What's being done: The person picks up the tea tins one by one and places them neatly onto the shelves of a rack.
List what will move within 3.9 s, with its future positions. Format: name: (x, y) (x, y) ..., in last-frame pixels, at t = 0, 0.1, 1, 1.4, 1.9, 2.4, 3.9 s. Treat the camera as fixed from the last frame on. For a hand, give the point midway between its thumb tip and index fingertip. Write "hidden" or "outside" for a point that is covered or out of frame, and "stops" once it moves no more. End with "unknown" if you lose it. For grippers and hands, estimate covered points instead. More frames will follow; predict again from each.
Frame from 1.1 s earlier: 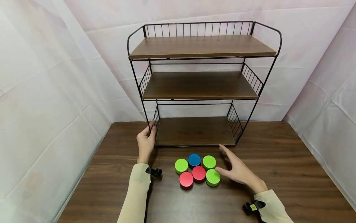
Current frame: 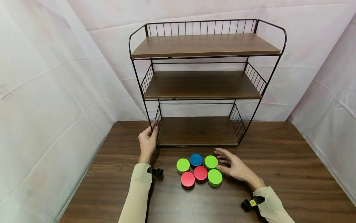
round green tea tin: (211, 162) (211, 162) (211, 162) (210, 162) (210, 162) (210, 160) (214, 149)
right hand: (212, 159) (211, 159) (207, 161) (206, 161) (207, 161) (206, 159) (211, 148)

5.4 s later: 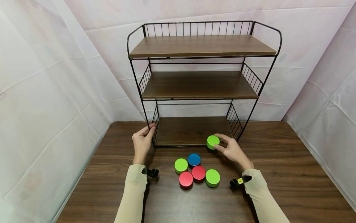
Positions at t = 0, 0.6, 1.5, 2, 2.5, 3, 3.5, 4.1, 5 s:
round green tea tin: (213, 142) (214, 139) (215, 136) stops
right hand: (210, 141) (210, 138) (212, 134) (213, 133) (213, 133) (213, 133) (214, 133) stops

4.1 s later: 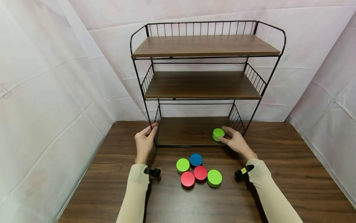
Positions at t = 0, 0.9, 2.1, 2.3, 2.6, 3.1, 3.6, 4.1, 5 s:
right hand: (216, 133) (219, 134) (219, 146) (218, 148) (217, 152) (211, 158) (206, 162) (201, 167) (196, 173)

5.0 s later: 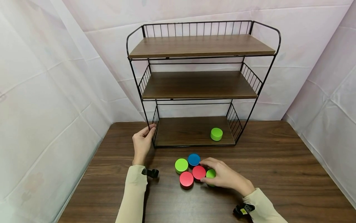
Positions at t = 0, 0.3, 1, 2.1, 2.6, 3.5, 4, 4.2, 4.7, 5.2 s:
round red tea tin: (199, 173) (199, 173) (199, 173) (200, 171) (201, 167) (198, 156) (194, 151) (193, 149) (191, 144) (189, 140)
right hand: (195, 172) (194, 173) (194, 175) (194, 171) (196, 168) (193, 156) (189, 152) (188, 150) (185, 144) (184, 140)

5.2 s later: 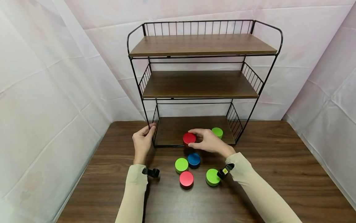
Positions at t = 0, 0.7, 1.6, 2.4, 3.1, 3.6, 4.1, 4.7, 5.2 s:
round red tea tin: (189, 139) (187, 136) (184, 132) (179, 132) stops
right hand: (184, 140) (182, 136) (179, 132) (173, 130) (173, 132) (173, 133) (175, 132) (179, 126) (181, 124)

